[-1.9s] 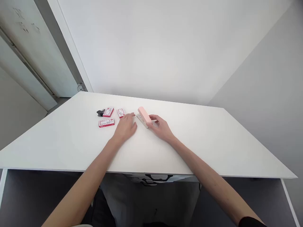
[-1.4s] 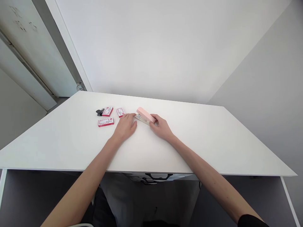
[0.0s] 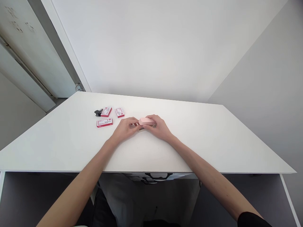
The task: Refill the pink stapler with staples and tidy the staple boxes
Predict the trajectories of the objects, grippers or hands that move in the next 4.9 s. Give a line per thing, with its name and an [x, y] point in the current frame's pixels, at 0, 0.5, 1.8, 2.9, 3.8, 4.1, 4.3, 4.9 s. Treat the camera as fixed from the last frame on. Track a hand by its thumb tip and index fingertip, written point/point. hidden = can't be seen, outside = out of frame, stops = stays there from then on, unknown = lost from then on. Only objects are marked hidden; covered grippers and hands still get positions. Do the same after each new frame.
pink stapler: [146, 123] [146, 123] [146, 125] [148, 122] [148, 122] [149, 121] [151, 121] [153, 118]
red and white staple box: [105, 122] [105, 122] [105, 122] [105, 122] [105, 122] [105, 122] [110, 122] [125, 121]
left hand: [143, 125]/[142, 129] [144, 126]/[143, 130] [146, 130]/[146, 130] [142, 126]/[140, 121] [127, 114]/[127, 112] [121, 121]/[114, 112] [117, 122]/[108, 117] [128, 124]/[122, 114]
right hand: [144, 126]/[145, 120] [145, 126]/[146, 121] [146, 121]/[146, 119] [165, 108]/[165, 109] [164, 114]/[162, 113] [159, 117]/[158, 118] [159, 118]/[158, 120] [151, 126]/[149, 129]

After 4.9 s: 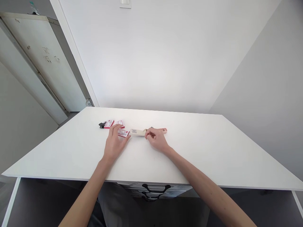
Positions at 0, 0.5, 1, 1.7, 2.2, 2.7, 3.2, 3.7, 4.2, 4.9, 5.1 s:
red and white staple box: [123, 133] [133, 135] [135, 135] [129, 134] [127, 131] [131, 133] [123, 130] [129, 131] [135, 134] [133, 135] [122, 131]
strip of metal staples: hidden hidden hidden [141, 141] [139, 136] [141, 138] [140, 140] [139, 148] stops
left hand: [129, 135]/[123, 126] [138, 141]/[135, 130] [137, 140]/[134, 133] [131, 134]/[133, 134] [129, 132]/[129, 132] [133, 135]/[132, 136] [122, 129]/[120, 125] [128, 130]/[128, 126] [135, 136]/[136, 127] [139, 140]/[133, 129] [128, 135]/[120, 124]
right hand: [148, 137]/[147, 140] [138, 140]/[136, 140] [140, 138]/[140, 145] [141, 134]/[139, 142] [141, 136]/[142, 137] [141, 138]/[140, 140] [141, 140]/[141, 142] [144, 132]/[144, 141] [141, 137]/[143, 143] [140, 137]/[143, 148] [138, 141]/[144, 148]

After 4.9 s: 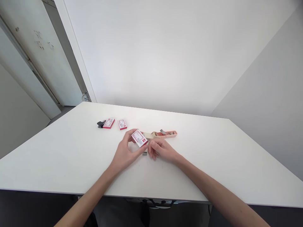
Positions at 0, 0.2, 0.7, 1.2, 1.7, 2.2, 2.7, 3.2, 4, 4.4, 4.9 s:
pink stapler: [158, 135] [158, 135] [158, 135] [158, 135] [158, 135] [153, 133] [155, 134] [156, 135] [155, 132] [155, 132] [154, 130]
red and white staple box: [139, 139] [126, 132] [113, 135] stops
strip of metal staples: [145, 153] [145, 153] [145, 153] [145, 151] [146, 142] [154, 131] [163, 124] [168, 121] [166, 122] [164, 123] [162, 126]
left hand: [146, 144]/[139, 130] [134, 137]/[124, 124] [122, 138]/[111, 132] [129, 139]/[129, 131] [145, 130]/[148, 127] [146, 130]/[146, 132] [146, 130]/[145, 132] [145, 129]/[145, 132] [142, 128]/[142, 130] [141, 127]/[142, 130] [140, 126]/[140, 129]
right hand: [149, 142]/[151, 154] [145, 147]/[152, 154] [144, 158]/[146, 153] [143, 154]/[145, 152] [146, 144]/[147, 144] [155, 131]/[154, 134] [165, 123]/[163, 126] [169, 119]/[167, 122] [165, 123]/[164, 121] [164, 125]/[163, 123] [162, 126]/[160, 127]

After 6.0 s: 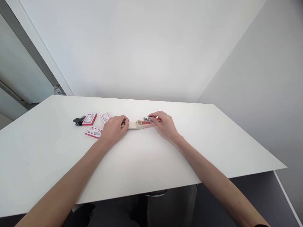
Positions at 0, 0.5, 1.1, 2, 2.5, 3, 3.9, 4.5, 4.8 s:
left hand: [127, 122]/[127, 124] [126, 122]/[127, 124] [126, 122]/[127, 125] [126, 122]/[127, 125] [126, 122]/[127, 125] [125, 122]/[127, 125] [120, 118]/[124, 120] [132, 123]/[130, 121] [137, 131]/[135, 123]
right hand: [152, 118]/[148, 119] [151, 120]/[148, 120] [150, 120]/[146, 121] [150, 120]/[145, 121] [151, 119]/[148, 118] [158, 112]/[157, 119] [160, 114]/[160, 112] [155, 114]/[154, 109] [151, 116]/[150, 113]

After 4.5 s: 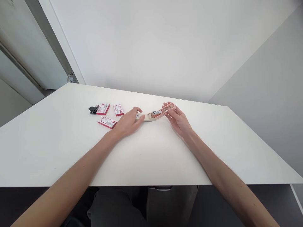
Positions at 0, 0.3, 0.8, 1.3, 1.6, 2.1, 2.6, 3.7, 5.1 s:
pink stapler: [154, 116] [157, 118] [158, 120] [154, 121] [154, 121] [155, 120] [158, 118] [160, 122] [160, 124]
red and white staple box: [107, 122] [107, 122] [107, 122] [107, 122] [107, 122] [107, 122] [107, 122] [110, 128] [119, 130]
left hand: [144, 116]/[141, 113] [149, 123]/[146, 116] [152, 127]/[150, 117] [152, 130]/[151, 116] [153, 129]/[149, 116] [151, 129]/[145, 117] [133, 127]/[131, 118] [116, 138]/[114, 127] [119, 140]/[119, 128]
right hand: [169, 108]/[167, 103] [166, 110]/[163, 107] [161, 115]/[159, 109] [155, 121]/[153, 113] [154, 122]/[151, 114] [154, 123]/[150, 114] [159, 124]/[157, 115] [158, 150]/[166, 136] [161, 144]/[159, 134]

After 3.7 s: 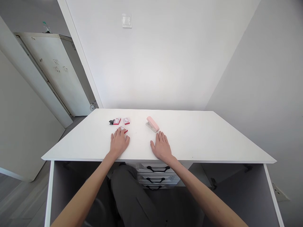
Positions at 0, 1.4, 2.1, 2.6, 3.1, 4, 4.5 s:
pink stapler: [152, 124] [152, 125] [151, 134] stops
red and white staple box: [123, 130] [127, 131] [133, 130] [142, 135] stops
red and white staple box: [126, 121] [126, 121] [126, 121] [126, 121] [126, 121] [132, 131] [132, 135]
left hand: [126, 136]/[125, 130] [128, 137]/[128, 131] [136, 136]/[133, 128] [142, 142]/[141, 129] [132, 128]/[128, 120] [133, 136]/[135, 130] [135, 138]/[134, 132]
right hand: [152, 141]/[158, 134] [153, 137]/[153, 133] [162, 141]/[159, 141] [162, 143]/[159, 142] stops

